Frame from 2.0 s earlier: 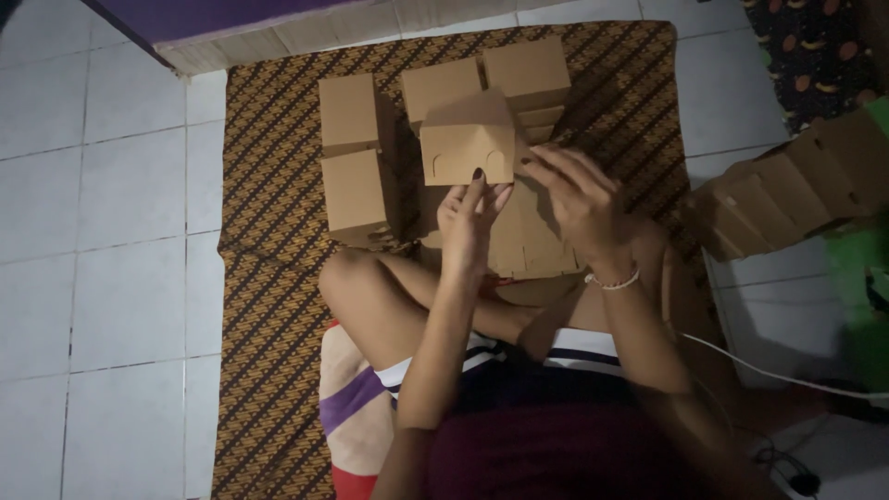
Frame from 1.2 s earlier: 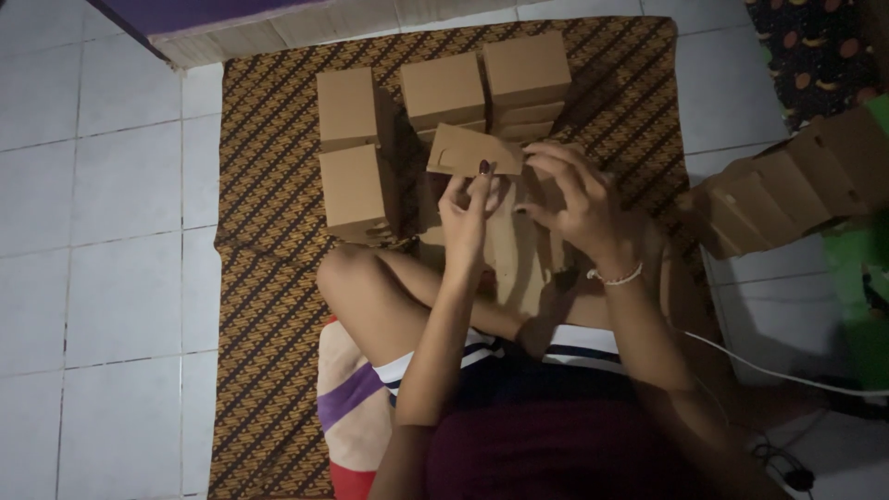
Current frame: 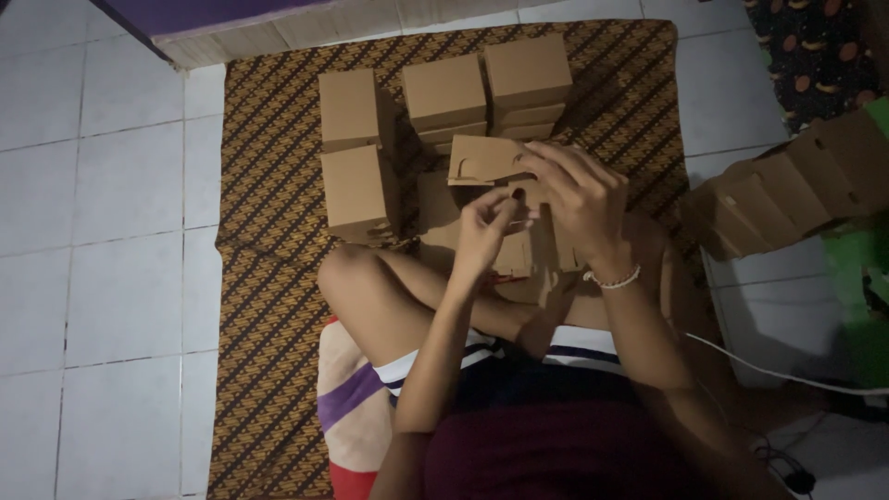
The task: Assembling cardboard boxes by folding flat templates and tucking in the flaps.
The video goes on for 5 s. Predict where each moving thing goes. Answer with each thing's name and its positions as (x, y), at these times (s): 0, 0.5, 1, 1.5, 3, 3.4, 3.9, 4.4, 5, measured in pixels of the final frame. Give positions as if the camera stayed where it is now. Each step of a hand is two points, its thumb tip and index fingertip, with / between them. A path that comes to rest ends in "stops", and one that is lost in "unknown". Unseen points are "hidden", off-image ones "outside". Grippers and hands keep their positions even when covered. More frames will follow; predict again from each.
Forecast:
brown cardboard box: (500, 174) (498, 173) (497, 172) (496, 172) (479, 174) (469, 167) (455, 168) (452, 174) (518, 201)
left hand: (519, 200)/(526, 194) (516, 190)/(527, 191) (510, 189)/(523, 193) (508, 186)/(521, 192) (452, 181)/(500, 188) (438, 171)/(505, 176) (429, 175)/(490, 166) (446, 170)/(487, 168) (556, 229)/(551, 236)
right hand: (534, 162)/(524, 157) (533, 160)/(528, 164) (532, 165)/(527, 170) (530, 167)/(530, 172) (552, 190)/(522, 188) (560, 190)/(547, 149) (550, 216)/(554, 205) (553, 206)/(554, 202) (556, 189)/(570, 202)

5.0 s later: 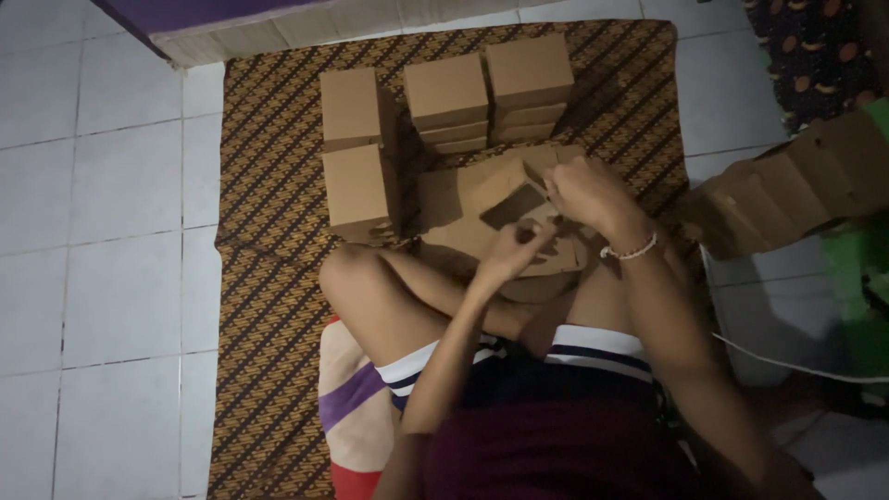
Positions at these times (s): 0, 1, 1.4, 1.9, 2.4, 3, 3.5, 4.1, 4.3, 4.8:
brown cardboard box: (517, 201) (489, 213) (488, 215) (488, 215) (489, 206) (486, 203) (490, 201) (504, 200) (509, 200) (531, 177)
left hand: (555, 229)/(550, 236) (534, 205)/(546, 205) (535, 204)/(548, 208) (537, 204)/(548, 206) (530, 189)/(532, 198) (521, 196)/(518, 215) (502, 199)/(506, 196) (510, 202)/(504, 197) (514, 201)/(511, 195) (520, 202)/(509, 184)
right hand: (555, 189)/(569, 202) (551, 195)/(551, 196) (547, 197)/(548, 196) (545, 199)/(546, 195) (543, 200)/(545, 200) (531, 208)/(534, 200) (550, 193)/(545, 184) (575, 188)/(594, 131) (564, 173)/(582, 133) (577, 166)/(581, 145)

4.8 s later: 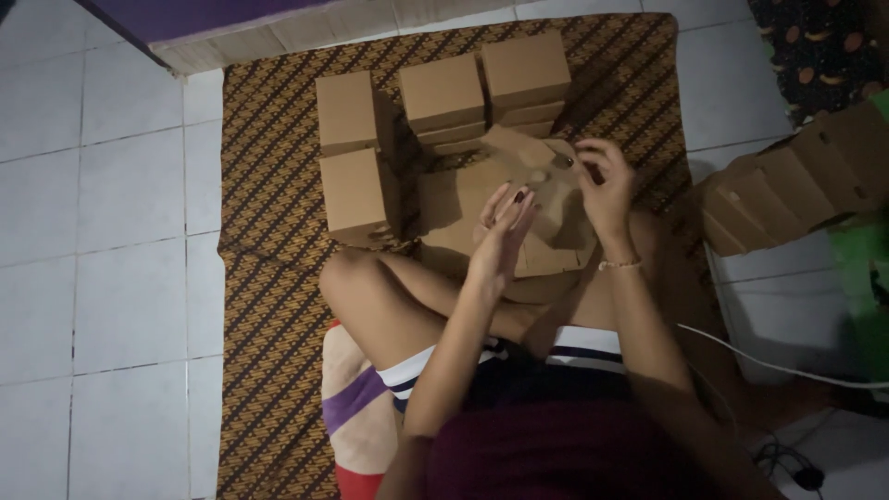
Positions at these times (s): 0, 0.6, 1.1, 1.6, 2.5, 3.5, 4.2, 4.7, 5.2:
brown cardboard box: (531, 178) (528, 188) (523, 189) (519, 178) (519, 178) (513, 176) (522, 169) (541, 156) (521, 155)
left hand: (520, 203)/(509, 186) (525, 186)/(528, 186) (527, 197)/(520, 190) (528, 189)/(521, 179) (525, 191)/(518, 176) (523, 187)/(515, 171) (507, 179)/(498, 170) (401, 192)/(398, 170) (444, 205)/(452, 189)
right hand: (577, 166)/(580, 145) (561, 169)/(561, 163) (563, 163)/(562, 159) (557, 167)/(555, 164) (546, 171)/(547, 170) (542, 174)/(542, 173) (526, 192)/(525, 167) (578, 154)/(646, 94) (569, 162)/(635, 112)

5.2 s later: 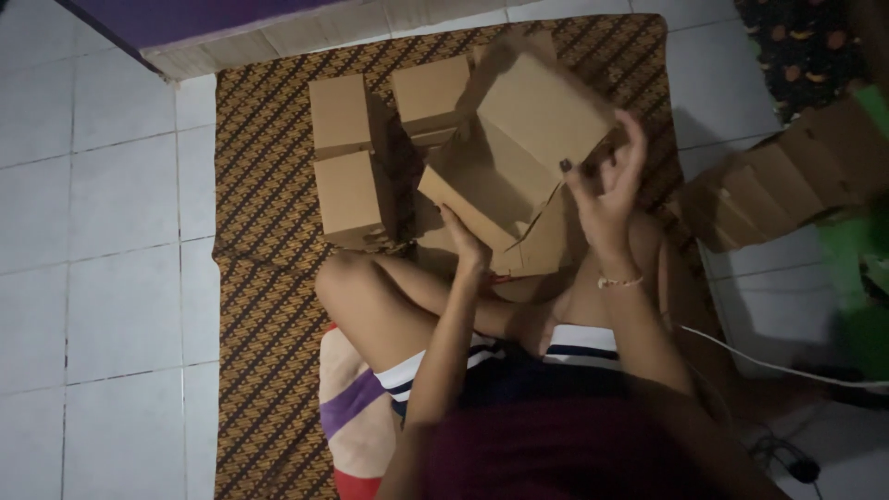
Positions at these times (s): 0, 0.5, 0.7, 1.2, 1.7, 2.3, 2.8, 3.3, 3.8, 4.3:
brown cardboard box: (517, 153) (494, 166) (495, 164) (474, 180) (471, 180) (472, 182) (467, 188) (476, 224) (479, 223) (485, 230)
left hand: (440, 203)/(448, 188) (429, 201)/(446, 184) (419, 195)/(439, 181) (425, 186)/(440, 181) (423, 178)/(440, 172) (425, 179)/(441, 180) (419, 188)/(446, 183) (431, 206)/(407, 177) (452, 226)/(427, 187) (471, 242)/(439, 219)
right hand: (564, 159)/(628, 108) (560, 202)/(562, 167) (570, 194)/(572, 162) (530, 205)/(507, 203) (544, 207)/(513, 197) (526, 213)/(510, 194) (501, 242)/(497, 205) (509, 267)/(507, 238) (499, 274)/(512, 221) (525, 246)/(539, 239)

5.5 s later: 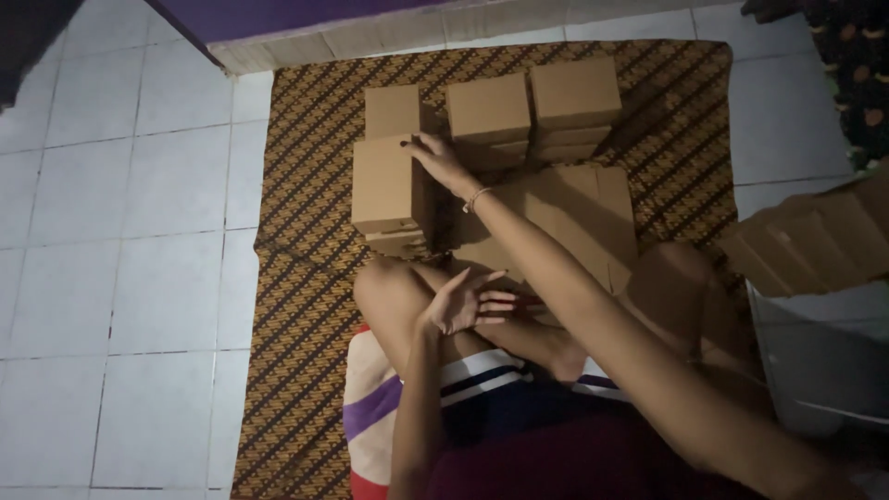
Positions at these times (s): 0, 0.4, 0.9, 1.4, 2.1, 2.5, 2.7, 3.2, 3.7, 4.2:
left hand: (471, 266)/(507, 273) (471, 262)/(507, 268) (471, 260)/(506, 265) (465, 258)/(500, 263) (474, 272)/(506, 273) (476, 268)/(508, 271) (477, 268)/(509, 271) (471, 266)/(502, 270) (471, 265)/(499, 268) (511, 291)/(546, 293)
right hand: (401, 147)/(409, 135) (401, 154)/(403, 141) (407, 154)/(407, 140) (483, 182)/(479, 168) (577, 238)/(616, 226) (578, 243)/(620, 227) (587, 236)/(633, 223) (589, 234)/(617, 223) (607, 222)/(638, 207) (624, 218)/(630, 223)

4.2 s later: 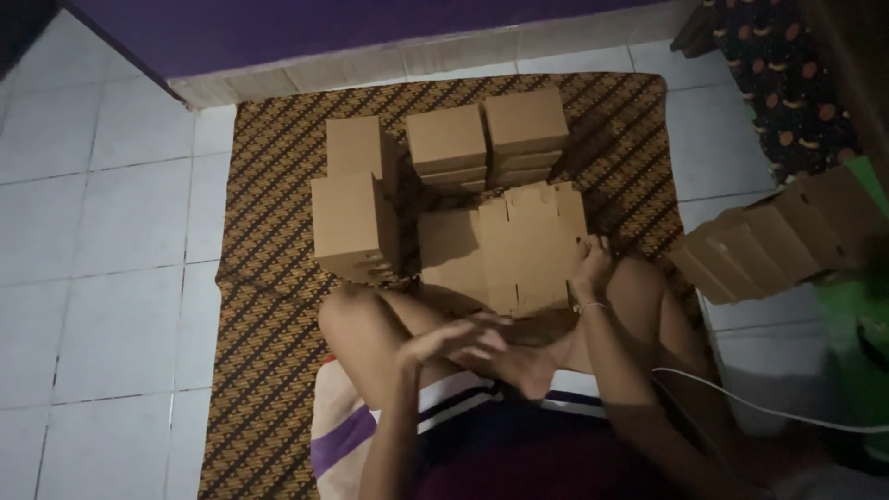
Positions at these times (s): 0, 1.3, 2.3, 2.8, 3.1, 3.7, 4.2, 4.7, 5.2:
flat cardboard box template: (508, 250) (514, 245) (556, 203) (556, 226) (533, 240) (512, 283) (512, 250) (522, 249) (517, 220)
left hand: (474, 319)/(508, 319) (381, 300)/(403, 273) (495, 361)/(507, 339) (573, 258)/(513, 176) (493, 258)/(509, 215) (474, 246)/(502, 262) (440, 230)/(457, 218) (476, 219)/(475, 207) (512, 228)/(499, 209)
right hand: (579, 242)/(585, 247) (574, 238)/(576, 228) (645, 215)/(645, 185) (584, 305)/(574, 280) (532, 312)/(519, 270) (556, 176)/(553, 127) (573, 191)/(569, 182) (578, 193)/(570, 190) (569, 198)/(570, 195)

